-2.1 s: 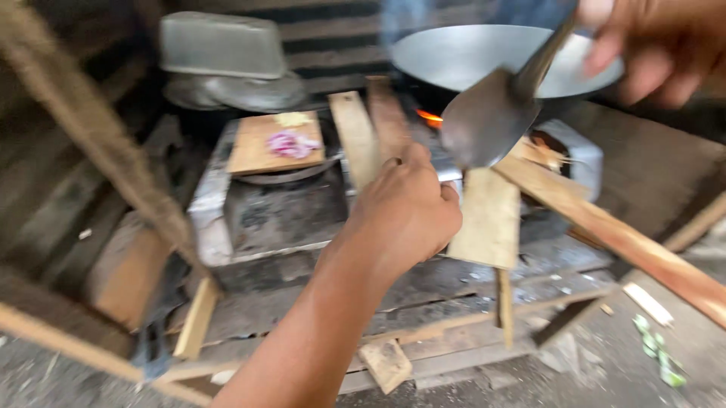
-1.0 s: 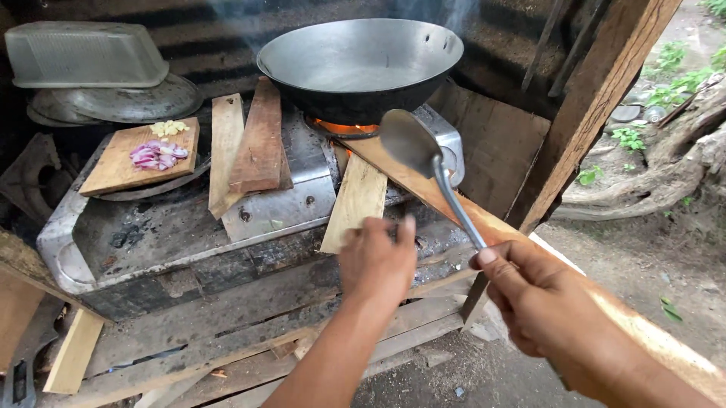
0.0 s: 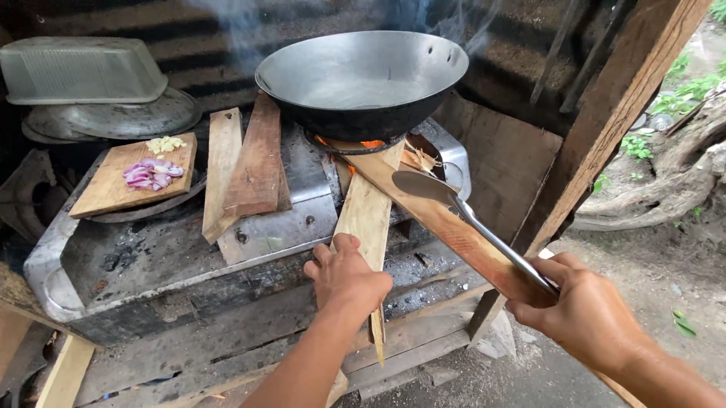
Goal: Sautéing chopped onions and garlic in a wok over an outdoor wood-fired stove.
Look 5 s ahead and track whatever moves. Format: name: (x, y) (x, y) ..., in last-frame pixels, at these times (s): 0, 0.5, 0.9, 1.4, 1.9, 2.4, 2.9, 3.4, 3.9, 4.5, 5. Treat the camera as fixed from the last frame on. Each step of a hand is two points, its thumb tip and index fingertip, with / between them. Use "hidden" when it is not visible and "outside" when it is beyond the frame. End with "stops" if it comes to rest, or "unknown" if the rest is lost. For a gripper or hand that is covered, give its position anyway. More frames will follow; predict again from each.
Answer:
metal spatula: (482, 230) (468, 240) (369, 168) (205, 99) (205, 119) (187, 117) (180, 123) (174, 132) (185, 141) (203, 135) (216, 132)
chopped red onions: (152, 175) (152, 175) (152, 175) (152, 175) (152, 175) (163, 156) (164, 154) (143, 150) (143, 150) (162, 148) (170, 145)
long narrow reddish wood plank: (482, 256) (480, 269) (456, 195) stops
left hand: (376, 288)/(350, 243) (386, 288)/(342, 240) (315, 244)/(289, 250) (173, 178)/(124, 184) (191, 185)/(132, 167) (191, 181)/(162, 176) (185, 175)/(174, 170) (168, 169)/(182, 148) (151, 152)/(151, 133) (182, 184)/(158, 148) (179, 180)/(179, 145)
right hand: (513, 310)/(526, 272) (497, 313)/(514, 271) (429, 223)/(431, 219) (242, 98)/(234, 92) (238, 115)/(222, 112) (200, 94)/(208, 117) (194, 103)/(203, 122) (188, 120)/(195, 126) (203, 135)/(210, 138) (226, 121)/(231, 126) (237, 117)/(247, 125)

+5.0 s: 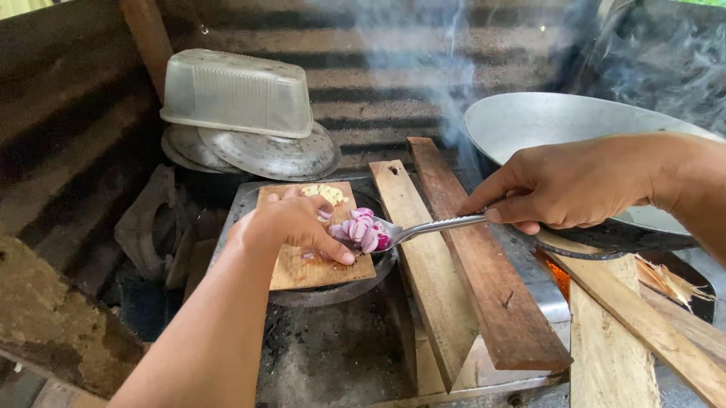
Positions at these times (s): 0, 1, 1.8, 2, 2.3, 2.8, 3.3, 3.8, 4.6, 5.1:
metal spatula: (429, 227) (400, 211) (389, 228) (396, 209) (431, 185) (435, 197) (418, 200) (412, 205) (390, 221) (400, 210)
chopped red onions: (362, 231) (336, 234) (317, 235) (324, 214) (368, 190) (374, 203) (361, 215) (350, 223) (321, 227) (335, 223)
left hand: (346, 268)/(327, 207) (312, 238)/(321, 218) (288, 193)/(284, 193) (292, 201)/(287, 201) (333, 207)/(323, 197) (337, 227)/(338, 215) (310, 214)/(314, 186) (327, 260)/(320, 228) (288, 203)/(299, 187) (290, 232)/(294, 229)
right hand: (483, 223)/(470, 223) (454, 201)/(428, 206) (431, 231)/(412, 223) (459, 209)/(430, 201) (486, 180)/(471, 182) (490, 187)/(477, 190) (463, 194)/(447, 188) (456, 197)/(433, 201) (433, 220)/(419, 214) (448, 202)/(424, 199)

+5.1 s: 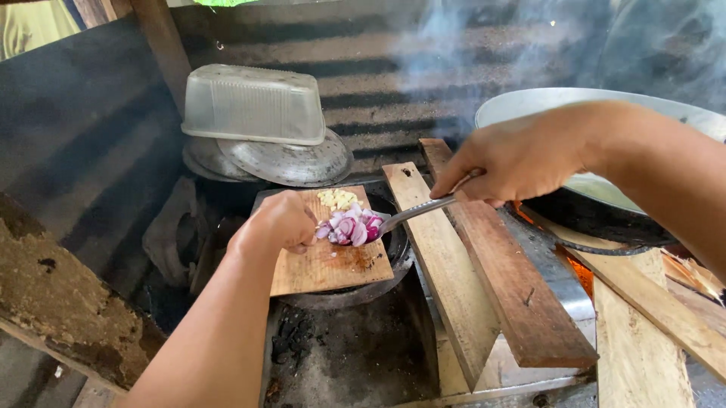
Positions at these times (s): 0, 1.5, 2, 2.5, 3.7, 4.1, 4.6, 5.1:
metal spatula: (414, 211) (410, 220) (416, 221) (414, 213) (413, 215) (414, 225) (426, 226) (426, 224)
chopped red onions: (352, 226) (348, 232) (352, 233) (350, 234) (349, 229) (348, 229) (362, 233) (364, 235)
left hand: (309, 236)/(313, 233) (322, 222)/(333, 222) (310, 248)/(330, 220) (307, 244)/(321, 233) (327, 210)/(330, 214) (298, 233)/(296, 228) (322, 258)/(307, 243) (331, 246)/(319, 241)
right hand: (460, 202)/(438, 199) (463, 210)/(437, 215) (468, 215)/(447, 209) (461, 198)/(439, 202) (459, 205)/(441, 209) (461, 221)/(445, 216) (475, 223)/(452, 217) (475, 222)/(456, 215)

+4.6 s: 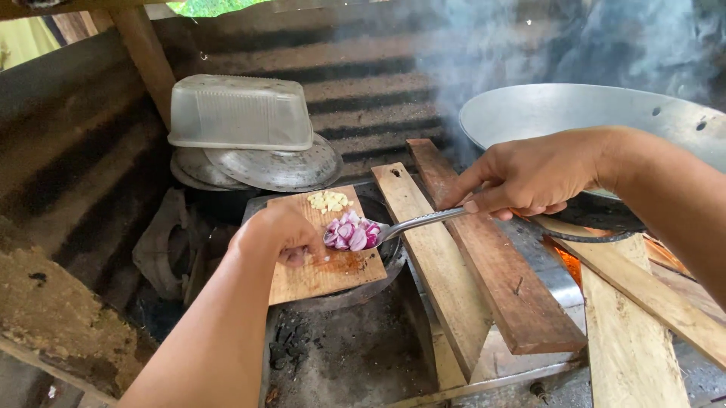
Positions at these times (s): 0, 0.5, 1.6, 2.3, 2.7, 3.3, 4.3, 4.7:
metal spatula: (417, 221) (418, 220) (404, 235) (408, 245) stops
chopped red onions: (353, 232) (356, 234) (337, 236) (321, 224) stops
left hand: (317, 259)/(302, 246) (325, 247)/(313, 242) (319, 211)/(320, 202) (658, 168)/(626, 172) unknown
right hand: (465, 215)/(442, 211) (465, 214)/(447, 209) (455, 245)/(429, 224) (630, 275)/(609, 261) outside unknown

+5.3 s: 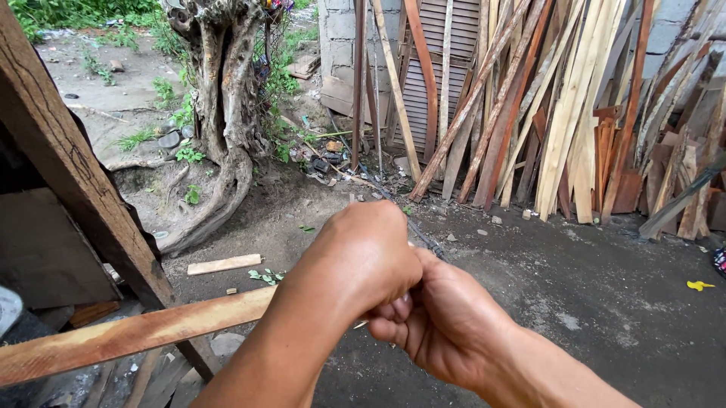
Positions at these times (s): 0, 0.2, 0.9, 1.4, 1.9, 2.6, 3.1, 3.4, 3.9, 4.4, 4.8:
left hand: (397, 272)/(398, 284) (392, 289)/(386, 296) (427, 359)/(385, 319) (392, 401)/(333, 342) outside outside outside outside outside outside outside
right hand: (400, 248)/(383, 273) (380, 274)/(365, 294) (337, 218)/(307, 276) (296, 279)/(288, 301) (87, 399)/outside outside outside outside outside outside outside

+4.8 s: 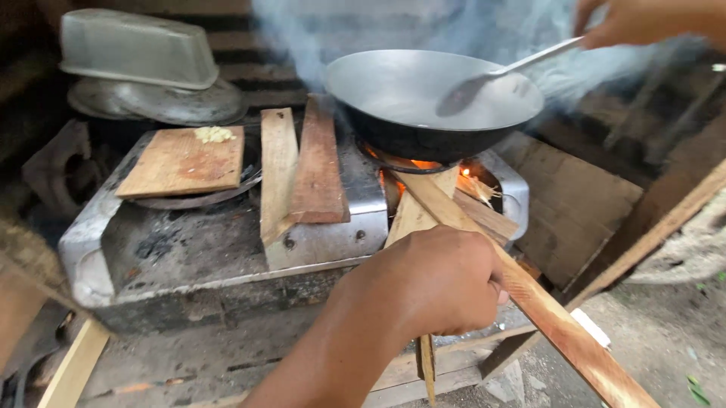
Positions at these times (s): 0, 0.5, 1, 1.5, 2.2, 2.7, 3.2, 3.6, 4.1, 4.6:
metal spatula: (517, 65) (500, 68) (496, 103) (505, 102) (512, 100) (527, 105) (503, 90) (514, 79) (512, 81) (516, 103)
left hand: (496, 300)/(494, 295) (497, 309)/(478, 306) (517, 316)/(499, 310) (515, 314)/(501, 303) (571, 315)/(550, 313) (594, 297)/(564, 300) (536, 266)/(509, 254) (497, 252)/(470, 237) (457, 216)/(419, 178) (380, 213)/(365, 162)
right hand: (584, 47)/(586, 41) (553, 55)/(543, 48) (546, 93)/(530, 86) (555, 91)/(536, 87) (568, 80)/(535, 79) (561, 86)/(534, 89) (544, 79)/(516, 78) (571, 62)/(546, 58) (567, 76)/(535, 74) (582, 67)/(557, 69)

